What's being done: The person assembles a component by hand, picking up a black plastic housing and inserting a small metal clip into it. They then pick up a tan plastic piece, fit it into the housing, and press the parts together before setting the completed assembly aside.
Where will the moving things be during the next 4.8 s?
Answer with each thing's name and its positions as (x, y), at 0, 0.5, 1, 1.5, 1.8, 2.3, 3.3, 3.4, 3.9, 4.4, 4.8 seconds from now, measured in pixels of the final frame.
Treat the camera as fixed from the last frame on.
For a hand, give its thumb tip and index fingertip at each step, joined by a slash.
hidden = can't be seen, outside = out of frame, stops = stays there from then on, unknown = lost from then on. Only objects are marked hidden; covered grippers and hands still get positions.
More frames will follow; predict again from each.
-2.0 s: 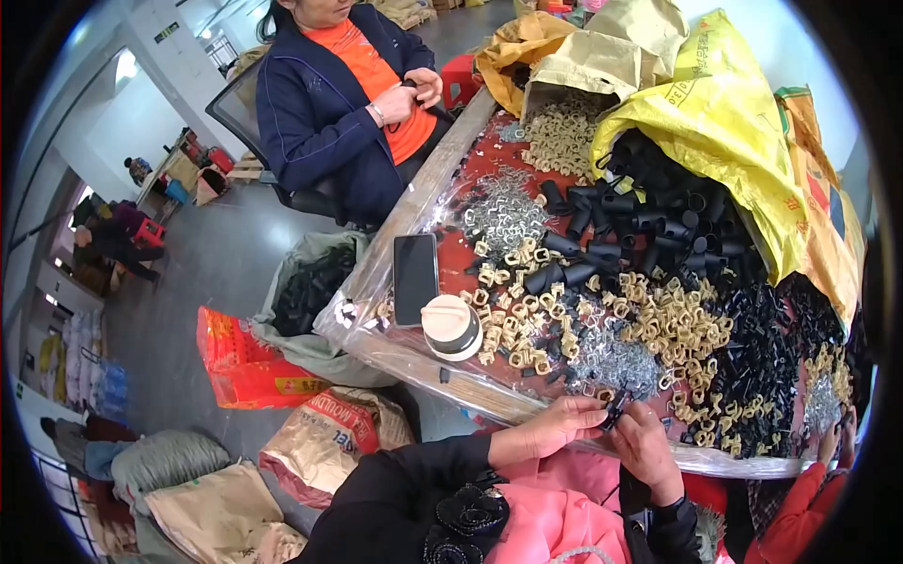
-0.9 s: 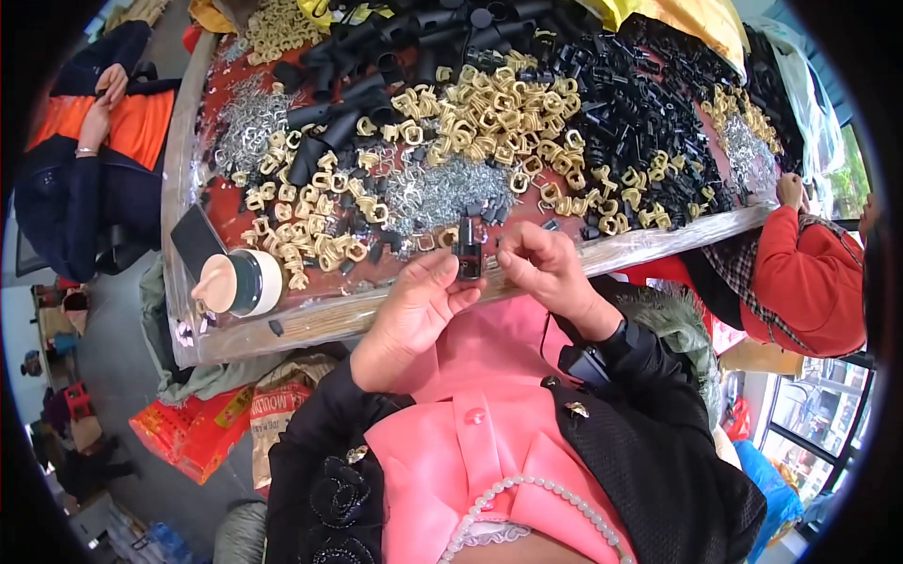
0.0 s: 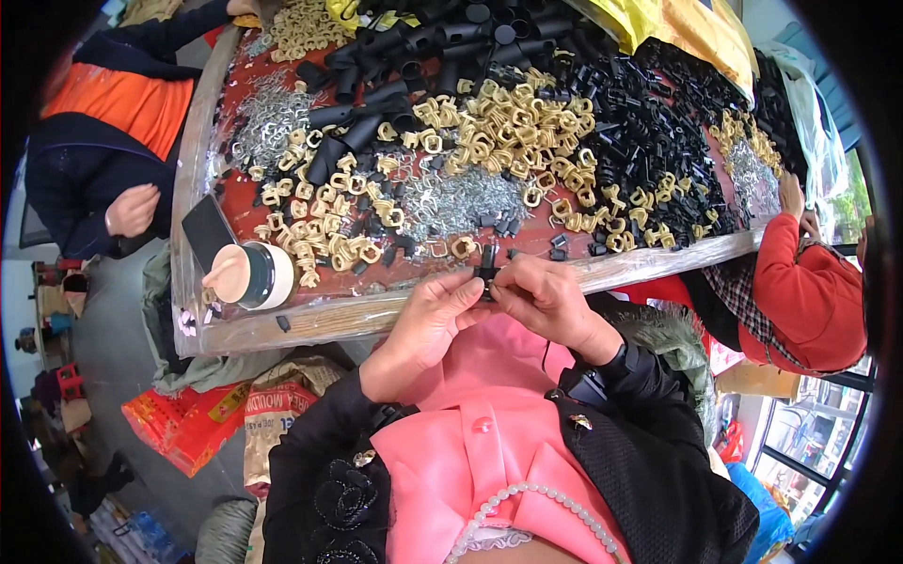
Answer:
black plastic inner housing: (487, 272) (463, 260) (456, 261) (473, 281) (475, 303) (482, 301) (469, 271) (470, 276) (466, 260) (472, 239) (473, 243)
tan plastic ring piece: (463, 247) (475, 241) (487, 235) (499, 266) (491, 295) (478, 308) (469, 277) (468, 282) (465, 269) (471, 252) (470, 254)
left hand: (472, 282)/(485, 273) (452, 282)/(460, 269) (442, 278)/(449, 262) (449, 267)/(470, 266) (457, 283)/(478, 285) (464, 301)/(481, 299) (455, 280)/(468, 271) (455, 277)/(468, 268) (451, 269)/(462, 257) (461, 257)/(466, 238) (462, 260)/(468, 240)
right hand: (498, 288)/(506, 285) (485, 263)/(480, 234) (494, 249)/(488, 226) (505, 285)/(494, 243) (503, 318)/(479, 275) (508, 305)/(496, 269) (522, 238)/(528, 226) (522, 236)/(528, 226) (515, 231)/(515, 219) (501, 242)/(493, 222) (495, 251)/(485, 232)

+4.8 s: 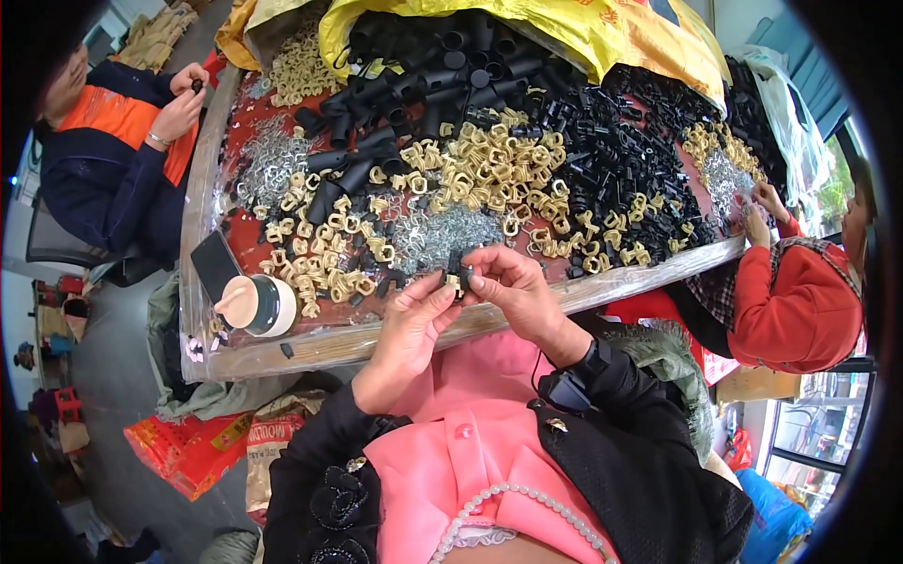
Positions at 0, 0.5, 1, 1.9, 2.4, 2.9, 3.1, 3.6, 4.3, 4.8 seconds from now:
black plastic inner housing: (456, 275) (451, 289) (459, 301) (407, 303) (421, 294) (404, 274) (413, 268) (430, 276) (421, 300) (437, 305)
tan plastic ring piece: (454, 285) (450, 297) hidden hidden hidden hidden hidden hidden (414, 299) (431, 304)
black plastic tube shell: hidden hidden hidden (397, 156) (451, 153) (445, 206) (460, 217) (460, 247) (454, 288) (467, 297)
left hand: (446, 291)/(452, 273) (444, 302)/(452, 282) (448, 306)/(463, 294) (395, 303)/(406, 291) (406, 299)/(419, 287) (384, 281)/(392, 265) (395, 275)/(405, 261) (416, 277)/(422, 268) (414, 303)/(420, 289) (427, 304)/(433, 294)
right hand: (475, 281)/(466, 265) (470, 308)/(462, 292) (463, 314)/(461, 290) (395, 174)/(399, 146) (458, 122)/(451, 126) (445, 209)/(436, 195) (461, 228)/(451, 201) (451, 236)/(444, 227) (449, 284)/(444, 270) (463, 292)/(459, 273)

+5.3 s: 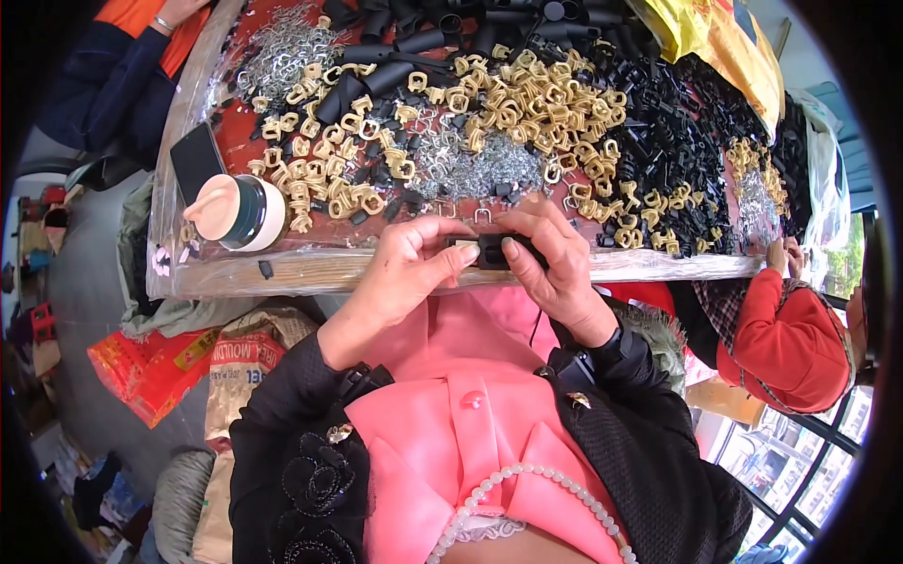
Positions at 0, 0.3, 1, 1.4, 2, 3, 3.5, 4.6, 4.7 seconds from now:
black plastic tube shell: (511, 252) (501, 247) (489, 263) (487, 246) (485, 236) (510, 263) (504, 288) hidden hidden
left hand: (473, 251)/(473, 239) (482, 248)/(485, 226) (476, 273)/(461, 188) (472, 248)/(461, 176) (468, 229)/(468, 190) (460, 234)/(457, 197) (517, 210)/(525, 177) (511, 250)/(515, 221) (506, 248)/(509, 218)
right hand: (506, 241)/(504, 218) (511, 230)/(507, 211) (514, 322)/(455, 216) (522, 309)/(463, 180) (533, 251)/(472, 168) (536, 256)/(489, 214) (508, 283)/(478, 249) (666, 202)/(674, 191) (647, 165)/(653, 154)

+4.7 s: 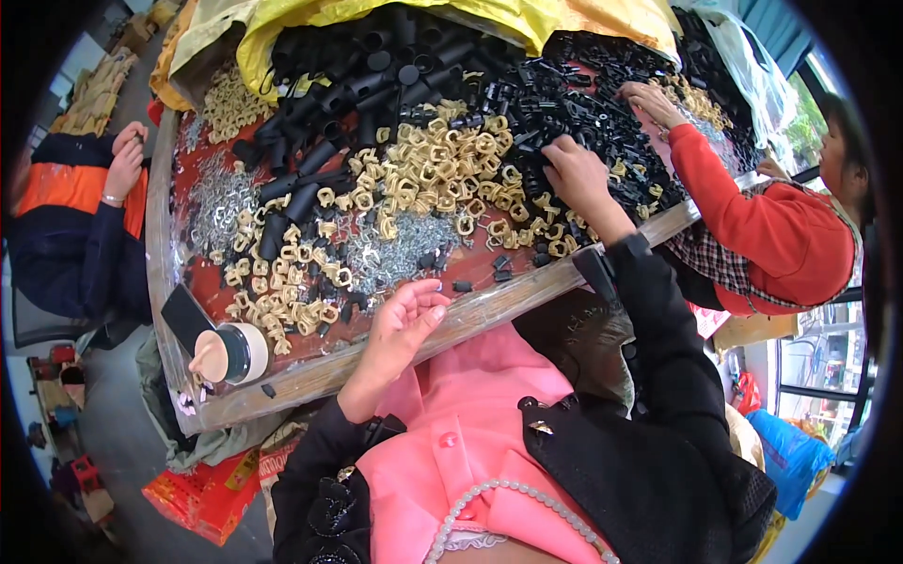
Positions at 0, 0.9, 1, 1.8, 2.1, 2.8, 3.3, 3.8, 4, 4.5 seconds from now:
black plastic inner housing: hidden (406, 292) (396, 303) (391, 280) (387, 290) (380, 299) (409, 298) (432, 308) (436, 307) (439, 291)
small metal clip: hidden hidden hidden (433, 246) (415, 265) (404, 289) (420, 286) hidden hidden hidden
left hand: (440, 311)/(438, 283) (413, 297)/(414, 280) (418, 300)/(418, 284) (418, 274)/(417, 278) (409, 276)/(408, 278) (397, 287)/(401, 291) (404, 289)/(424, 282) (415, 308)/(436, 296) (427, 312)/(445, 299) (426, 298)/(441, 290)
right hand: (549, 166)/(550, 153) (477, 243)/(473, 235) (473, 238)/(468, 229) (438, 250)/(433, 245) (421, 272)/(426, 283) (419, 294)/(411, 282) (440, 292)/(436, 284) (448, 318)/(443, 311) (452, 323)/(447, 316) (452, 301)/(448, 292)

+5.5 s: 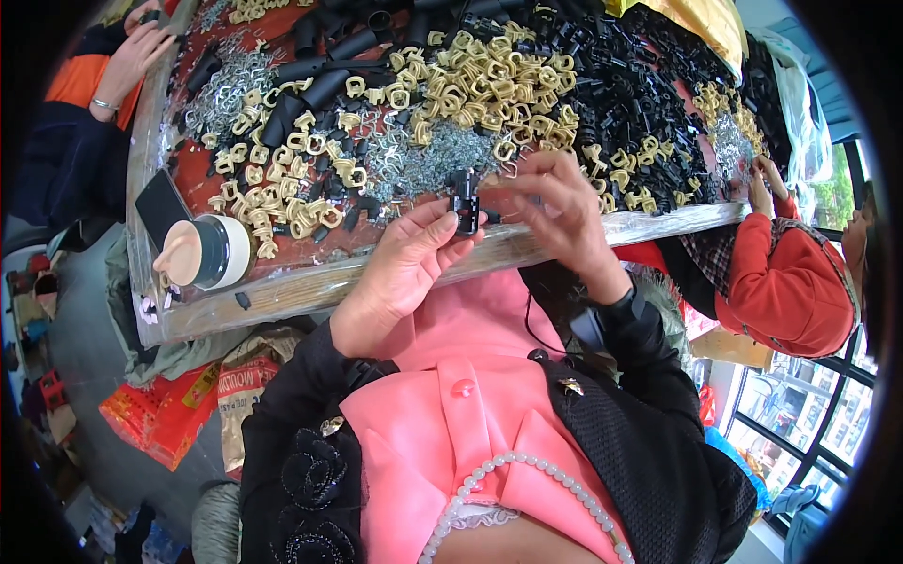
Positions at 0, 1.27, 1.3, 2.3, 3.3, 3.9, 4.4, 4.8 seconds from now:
black plastic inner housing: (466, 206) (470, 220) (470, 215) (471, 202) (475, 215) (447, 215) (399, 194) (390, 199)
small metal clip: (471, 209) (476, 225) (476, 221) (485, 209) (476, 226) (453, 222) (405, 199) (397, 204)
left hand: (449, 217)/(466, 207) (453, 226)/(468, 219) (452, 226)/(467, 219) (453, 210)/(470, 200) (451, 222)/(469, 216) (434, 230)/(449, 218) (389, 209)/(400, 197) (382, 212)/(391, 201)
right hand: (518, 204)/(515, 187) (498, 262)/(488, 223) (503, 256)/(495, 216) (500, 216)/(502, 220) (493, 227)/(495, 216) (476, 215)/(477, 200) (422, 139)/(415, 122) (417, 124)/(414, 114)

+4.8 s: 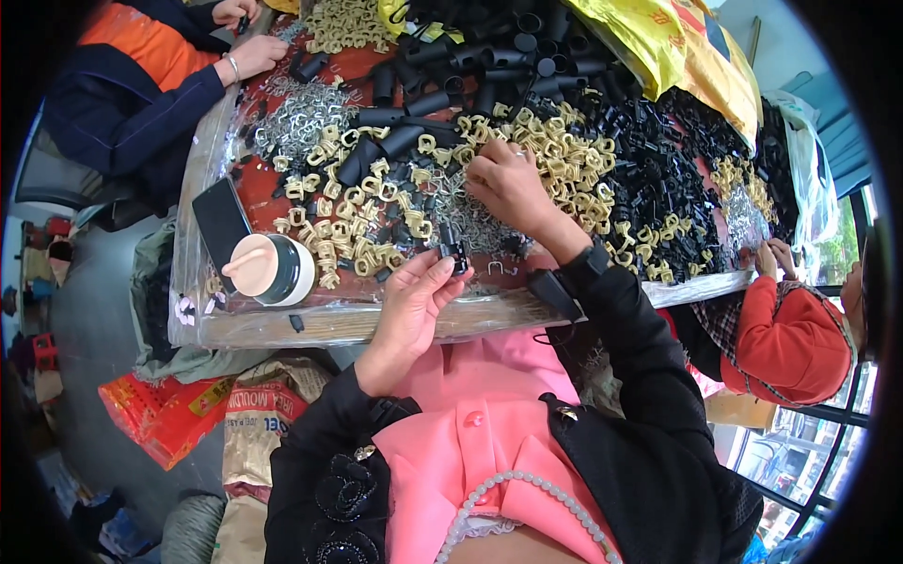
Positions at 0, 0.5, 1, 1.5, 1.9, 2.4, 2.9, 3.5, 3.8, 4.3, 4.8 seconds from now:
black plastic inner housing: (451, 251) (475, 241) (498, 285) (498, 317) (496, 266) (491, 269) (510, 275) (512, 278) (496, 266) (482, 262) (495, 256)
small metal clip: (457, 257) (479, 249) hidden hidden hidden hidden hidden hidden hidden hidden hidden
tan plastic ring piece: hidden (499, 243) (517, 277) (507, 311) (494, 277) (490, 279) (489, 277) (489, 274) (488, 272) (478, 271) (479, 257)
black plastic tube shell: hidden hidden hidden hidden hidden hidden hidden hidden hidden (553, 98) (551, 240)
left hand: (444, 261)/(452, 253) (461, 252)/(477, 240) (478, 268)/(497, 273) (479, 294)/(502, 303) (492, 279)/(492, 264) (488, 283)/(488, 262) (501, 279)/(509, 268) (500, 283)/(515, 281) (484, 272)/(497, 267) (470, 266)/(478, 253) (476, 257)/(486, 242)
right hand: (477, 186)/(475, 176) (502, 254)/(502, 244) (526, 285)/(523, 263) (519, 322)/(507, 296) (546, 282)/(543, 261) (532, 277)/(532, 265) (517, 278)/(517, 258) (517, 294)/(521, 272) (559, 119)/(558, 96) (558, 117)/(566, 92) (554, 274)/(555, 231)

